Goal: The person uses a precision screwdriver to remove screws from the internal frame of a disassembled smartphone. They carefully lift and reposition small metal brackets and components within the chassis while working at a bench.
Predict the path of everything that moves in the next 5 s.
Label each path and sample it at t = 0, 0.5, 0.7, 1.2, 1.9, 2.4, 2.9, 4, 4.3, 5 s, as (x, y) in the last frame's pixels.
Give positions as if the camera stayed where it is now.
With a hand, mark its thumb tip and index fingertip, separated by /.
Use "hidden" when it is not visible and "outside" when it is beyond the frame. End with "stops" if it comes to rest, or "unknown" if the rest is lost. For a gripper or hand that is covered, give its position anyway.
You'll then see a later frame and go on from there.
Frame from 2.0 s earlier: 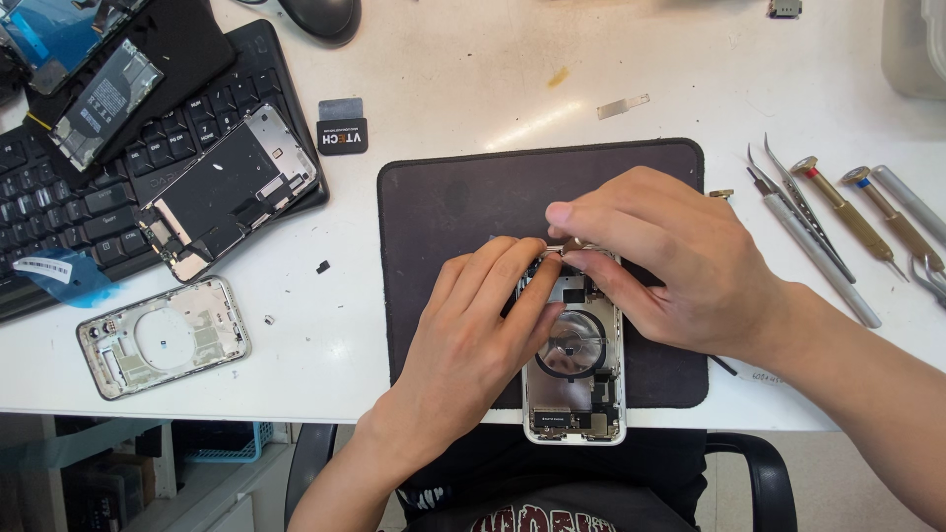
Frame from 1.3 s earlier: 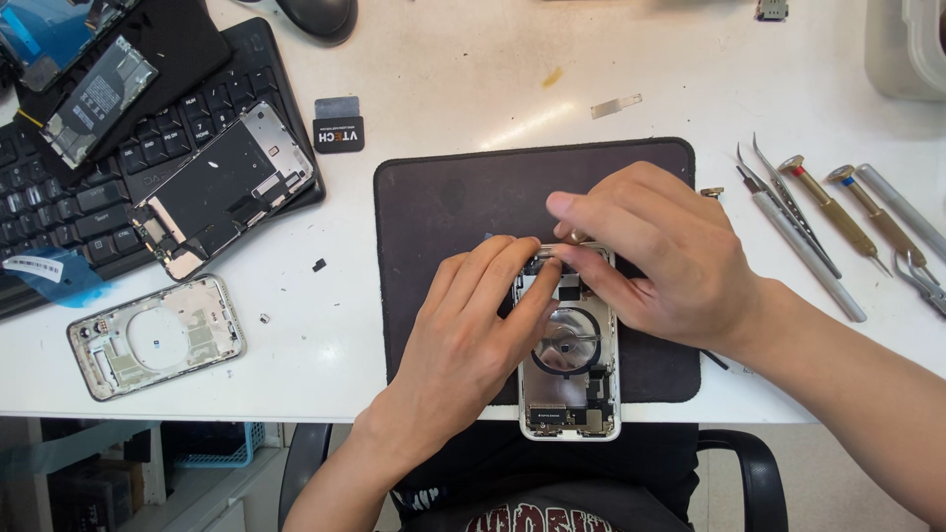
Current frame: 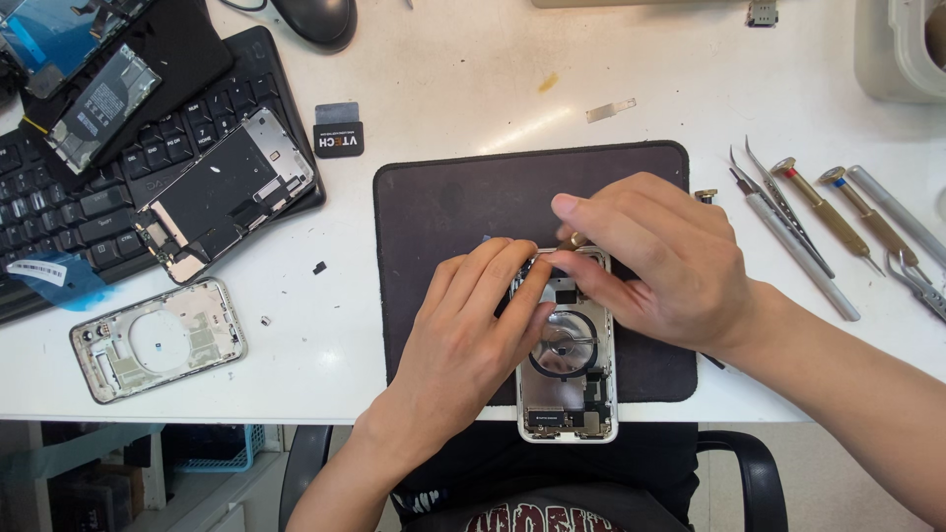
brass precision screwdriver with red band: (575, 239) (607, 225) (598, 227) (608, 225) (607, 225) (593, 232) (580, 240) (587, 246) (587, 245) hidden
left hand: (546, 313)/(542, 265) (549, 319)/(547, 264) (549, 327)/(553, 268) (551, 317)/(548, 265) (550, 322)/(553, 268) (541, 310)/(553, 268) (547, 310)/(542, 260) (509, 276)/(537, 255) stops
right hand: (553, 264)/(569, 205) (588, 244)/(625, 169) (578, 245)/(607, 171) (583, 244)/(617, 171) (583, 247)/(615, 175) (579, 273)/(561, 247) (558, 265)/(573, 206) (575, 265)/(584, 216) stops

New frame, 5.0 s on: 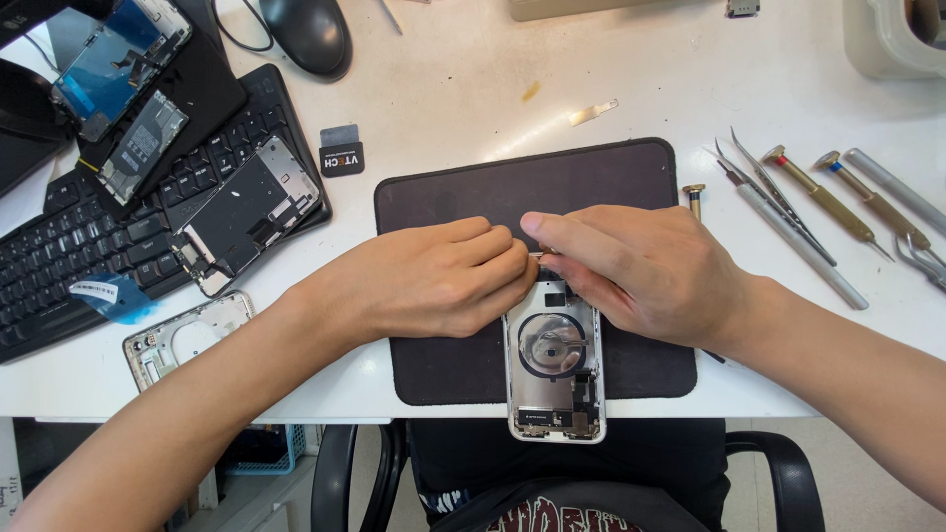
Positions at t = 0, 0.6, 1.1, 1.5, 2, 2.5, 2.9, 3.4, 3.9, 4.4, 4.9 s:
white open smartphone chassis: (554, 347) (553, 345) (551, 348) (551, 347) (543, 343) (535, 340) stops
brass precision screwdriver with red band: hidden hidden (550, 252) (568, 233) (594, 207) (553, 241) (561, 235) (555, 245) (555, 245) (554, 245) (544, 247)
left hand: (492, 278)/(517, 258) (495, 273)/(517, 250) (496, 276)/(524, 255) (494, 283)/(516, 266) (493, 306)/(516, 273) (500, 302)/(522, 269) stops
right hand: (545, 267)/(534, 219) (545, 267)/(533, 218) (553, 262)/(529, 215) (548, 272)/(525, 238) (571, 230)/(596, 138) (551, 266)/(539, 192) (555, 262)/(551, 187) (547, 273)/(533, 202) (525, 267)/(499, 248) (551, 261)/(536, 197) (543, 261)/(530, 209)

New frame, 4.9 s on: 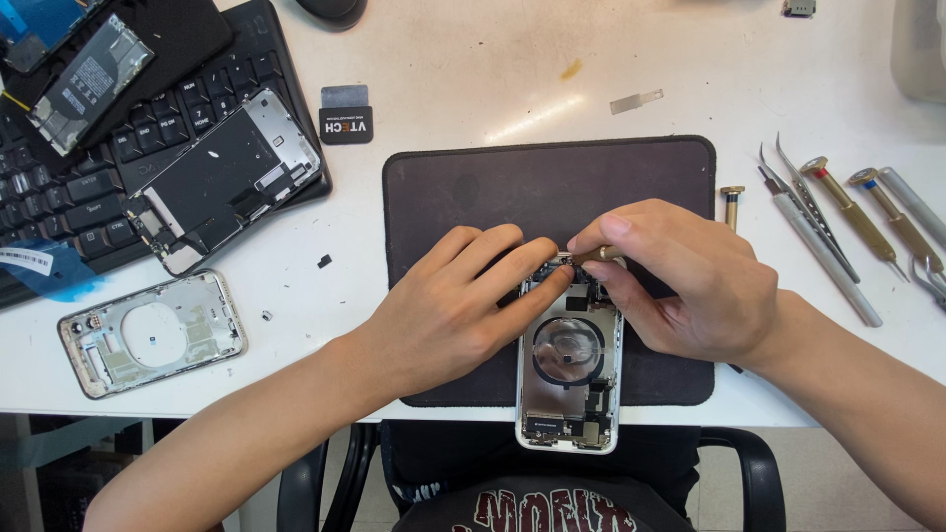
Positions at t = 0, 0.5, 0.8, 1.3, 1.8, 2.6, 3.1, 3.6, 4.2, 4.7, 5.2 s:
brass precision screwdriver with red band: (603, 254) (609, 250) (613, 248) (609, 248) (612, 246) (622, 233) (612, 247) (604, 248) (594, 251) (620, 236) (646, 221)
left hand: (531, 304)/(563, 272) (534, 304)/(563, 275) (534, 304)/(563, 275) (531, 305)/(563, 273) (535, 308)/(546, 277) (539, 308)/(545, 279) (536, 311)/(553, 268) (535, 309)/(558, 269) (537, 309)/(569, 272) (534, 311)/(560, 273) (532, 317)/(560, 277)
right hand: (587, 265)/(608, 215) (590, 264)/(613, 213) (590, 264)/(617, 213) (591, 264)/(611, 213) (590, 262)/(611, 207) (601, 256)/(631, 183) (591, 269)/(616, 204) (575, 272)/(576, 240) (582, 270)/(591, 211) (567, 274)/(571, 239) (616, 244)/(658, 145)

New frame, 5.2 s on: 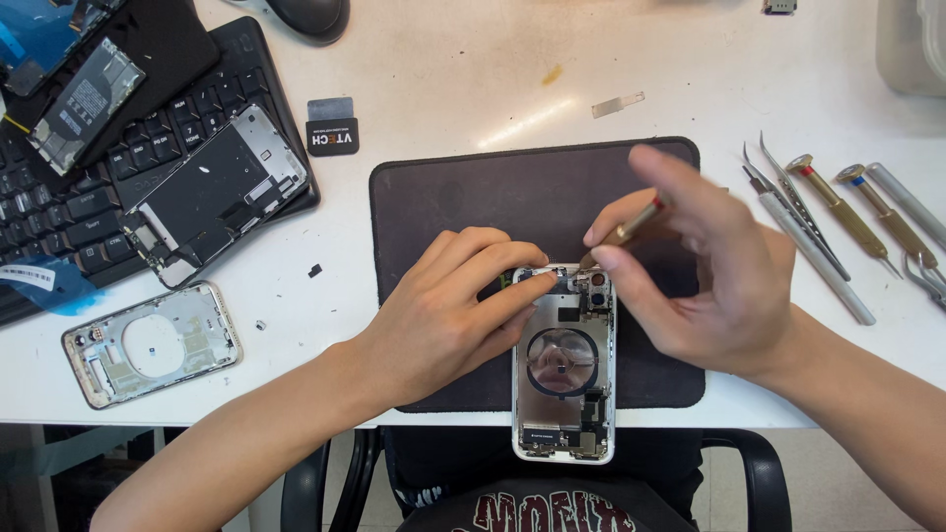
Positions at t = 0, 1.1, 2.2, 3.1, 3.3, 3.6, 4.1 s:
brass precision screwdriver with red band: (627, 229) (625, 210) (623, 214) (604, 249) hidden hidden hidden
left hand: (521, 324)/(547, 285) (552, 293)/(548, 286) (547, 292)/(546, 285) (549, 294)/(546, 280) (546, 306)/(547, 267) (544, 309)/(547, 275) (551, 316)/(549, 288)
right hand: (600, 251)/(632, 154) (610, 226)/(639, 114) (605, 235)/(637, 128) (577, 270)/(610, 195) (557, 308)/(564, 268) (560, 300)/(542, 280) (568, 287)/(560, 240)

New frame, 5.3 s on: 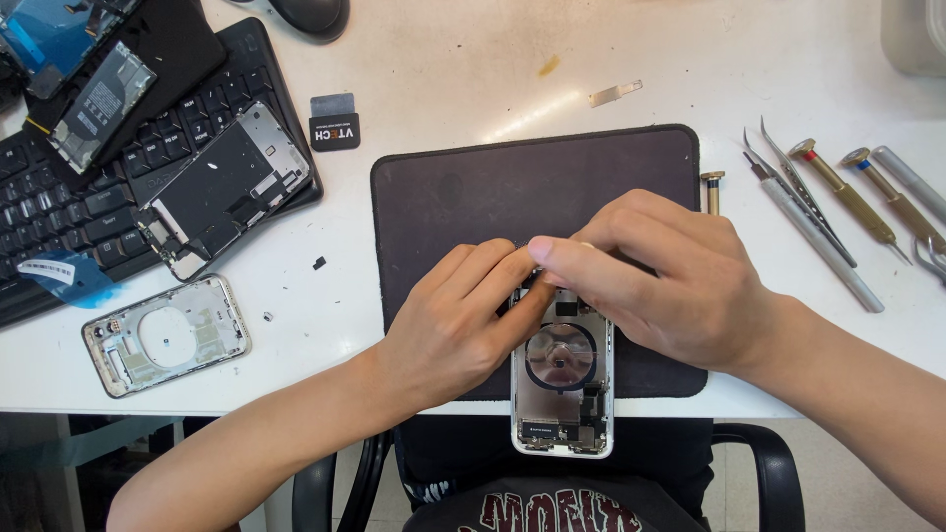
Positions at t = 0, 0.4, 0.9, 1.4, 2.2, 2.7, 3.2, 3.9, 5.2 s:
brass precision screwdriver with red band: hidden hidden hidden hidden hidden (614, 244) (605, 239) (603, 245) (592, 255)
right hand: (547, 272)/(525, 240) (541, 282)/(517, 260) (560, 272)/(547, 246) (559, 290)/(543, 263) (554, 271)/(529, 250) (599, 253)/(638, 183) (589, 258)/(614, 189) (585, 267)/(605, 196) (558, 283)/(544, 252)

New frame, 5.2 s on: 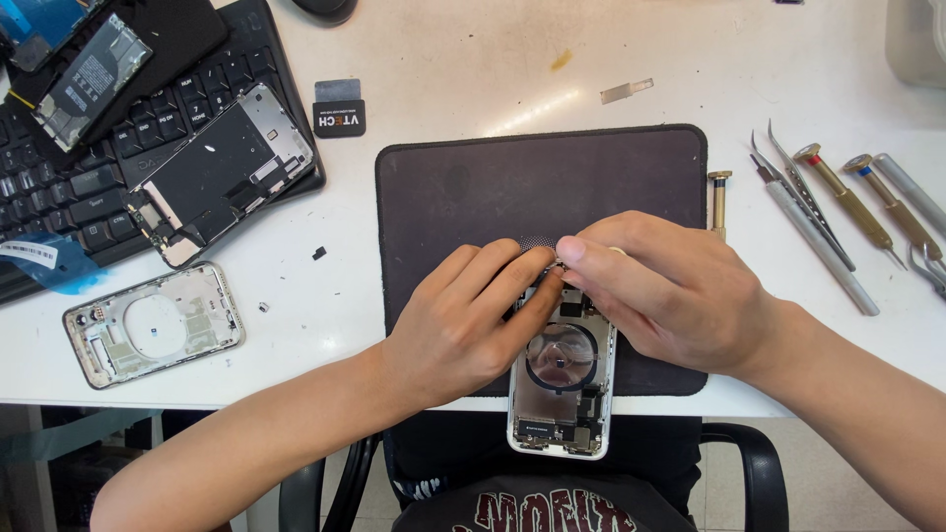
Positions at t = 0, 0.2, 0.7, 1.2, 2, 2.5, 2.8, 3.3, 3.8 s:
brass precision screwdriver with red band: (609, 253) (618, 247) hidden hidden (744, 223) (772, 308) (825, 311) (630, 225) (601, 252)
left hand: (540, 301)/(551, 272) (547, 318)/(553, 272) (553, 308)/(552, 266) (547, 317)/(551, 279) (522, 313)/(559, 271) (522, 333)/(545, 278) (508, 362)/(526, 299) (515, 369)/(529, 299) (515, 370)/(529, 296)
right hand: (570, 281)/(565, 249) (574, 277)/(575, 240) (590, 280)/(573, 250) (571, 283)/(563, 263) (699, 236)/(793, 111) (761, 334)/(786, 252) (806, 316)/(857, 215) (606, 247)/(657, 125) (577, 278)/(623, 182)

